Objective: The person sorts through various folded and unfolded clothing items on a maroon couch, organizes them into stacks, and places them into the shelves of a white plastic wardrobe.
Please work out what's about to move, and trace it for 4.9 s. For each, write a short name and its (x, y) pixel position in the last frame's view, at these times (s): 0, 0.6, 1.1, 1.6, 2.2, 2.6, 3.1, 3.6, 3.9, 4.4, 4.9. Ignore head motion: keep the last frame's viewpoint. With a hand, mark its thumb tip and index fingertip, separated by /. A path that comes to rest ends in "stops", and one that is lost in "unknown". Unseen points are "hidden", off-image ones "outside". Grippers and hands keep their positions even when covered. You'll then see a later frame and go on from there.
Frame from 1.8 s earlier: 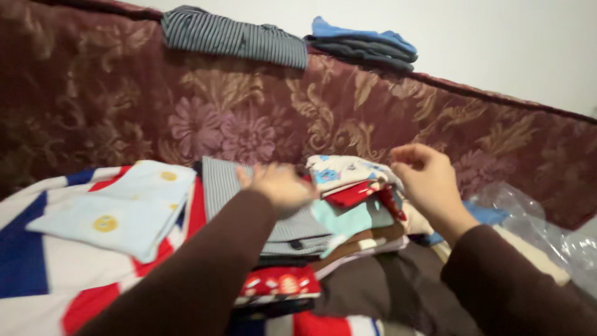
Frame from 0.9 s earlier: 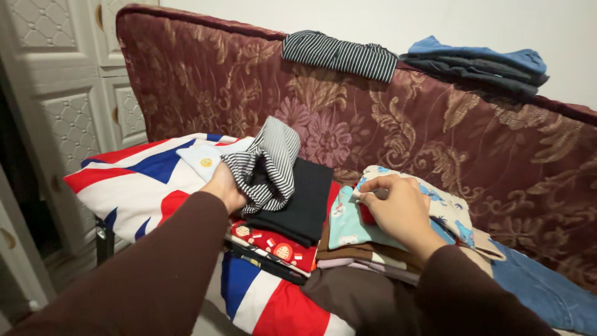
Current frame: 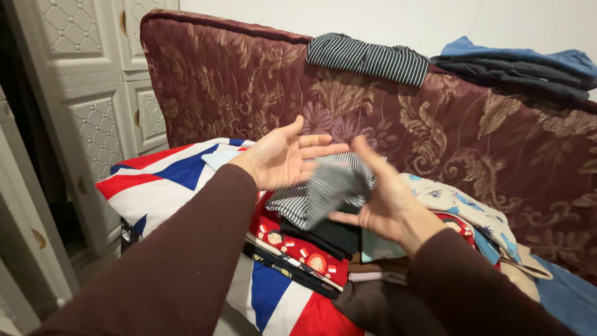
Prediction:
black-and-white striped folded garment: (326, 189) (407, 164) (399, 165) (322, 225) (322, 225) (322, 225) (322, 225) (322, 225) (322, 225) (322, 225) hidden
black folded garment: (331, 238) (324, 201) (282, 156) (291, 144) (320, 189) (354, 158) (374, 145) (272, 160) (69, 216) outside outside
beige folded garment: (522, 277) (522, 277) (522, 277) (522, 277) (522, 277) (522, 277) (504, 230) (314, 110) (214, 185) outside outside
left hand: (297, 120)/(323, 137) (318, 187)/(293, 172) (282, 154)/(289, 157) (284, 146)/(294, 150) (317, 168)/(308, 158) (327, 137)/(340, 140) (306, 121)/(343, 118) (231, 122)/(282, 107) (186, 120)/(228, 134) outside/(56, 157) outside
right hand: (359, 160)/(344, 170) (432, 136)/(429, 129) (427, 145)/(420, 145) (290, 181)/(297, 159) (335, 191)/(333, 188) (473, 188)/(468, 186) (499, 219)/(488, 220) (365, 167)/(353, 151) (269, 157)/(259, 152) (72, 134)/(81, 128) outside

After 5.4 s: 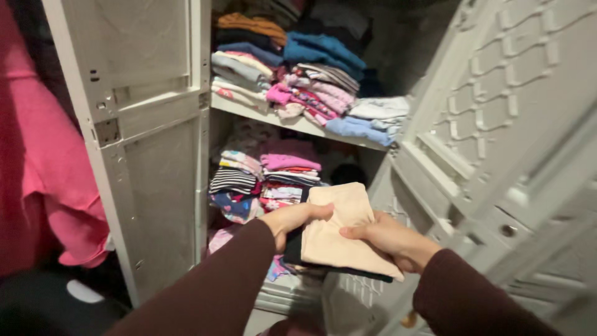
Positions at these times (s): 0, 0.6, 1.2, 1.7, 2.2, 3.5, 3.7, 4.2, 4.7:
black folded garment: (312, 259) (298, 207) (301, 203) (303, 249) (304, 250) (374, 256) (463, 281) hidden hidden
beige folded garment: (343, 231) (319, 218) (325, 224) (324, 241) (329, 234) (424, 246) (551, 287) hidden hidden
navy blue pants: hidden (346, 207) (346, 207) (346, 224) (349, 199) outside outside hidden hidden
crumpled black garment: hidden (354, 190) (356, 190) (353, 202) (357, 190) outside outside hidden hidden
left hand: (328, 211)/(336, 218) (309, 204)/(299, 196) (314, 210)/(298, 200) (313, 225)/(312, 214) (316, 222)/(312, 209) (410, 212)/(371, 194) (527, 249)/(467, 214) unknown
right hand: (345, 229)/(341, 222) (349, 211)/(352, 207) (353, 185)/(356, 182) (343, 210)/(349, 210) (354, 190)/(351, 195) outside outside unknown

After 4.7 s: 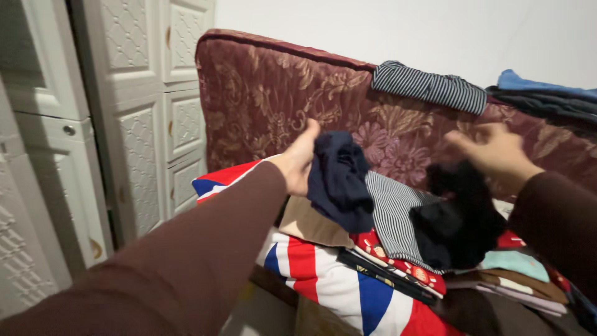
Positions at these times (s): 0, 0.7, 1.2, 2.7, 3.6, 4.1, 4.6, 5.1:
navy blue pants: (340, 182) (254, 203) (249, 230) (212, 248) (201, 203) (202, 201) (201, 185) (259, 200)
crumpled black garment: (457, 219) hidden hidden (431, 206) stops
left hand: (330, 127)/(356, 157) (249, 152)/(258, 149) (242, 151)/(238, 137) (185, 128)/(220, 171) (170, 148)/(164, 142) (207, 129)/(217, 133) (165, 97)/(190, 116) (258, 147)/(259, 152)
right hand: (448, 134)/(459, 135) (319, 148)/(311, 139) (262, 149)/(261, 154) (244, 207)/(225, 220) (237, 168)/(244, 170) (217, 153)/(206, 147) (199, 190)/(202, 192) (276, 156)/(273, 160)

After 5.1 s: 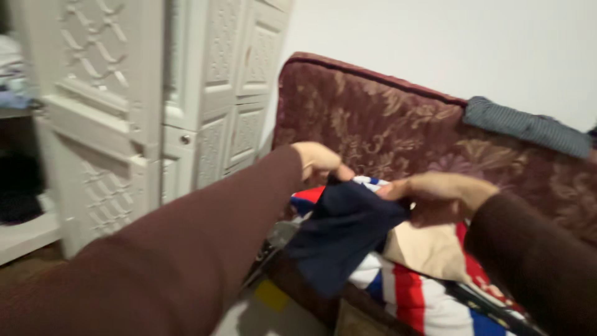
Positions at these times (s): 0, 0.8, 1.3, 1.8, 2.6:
navy blue pants: (343, 229) (430, 220) (434, 220) (430, 219) (412, 218)
left hand: (351, 175)/(349, 180) (408, 214)/(391, 217) (392, 208)/(390, 223) (388, 207)/(392, 234) (450, 215)/(443, 196)
right hand: (383, 189)/(376, 193) (459, 259)/(453, 262) (408, 268)/(416, 227) (417, 240)/(421, 227) (546, 262)/(588, 231)

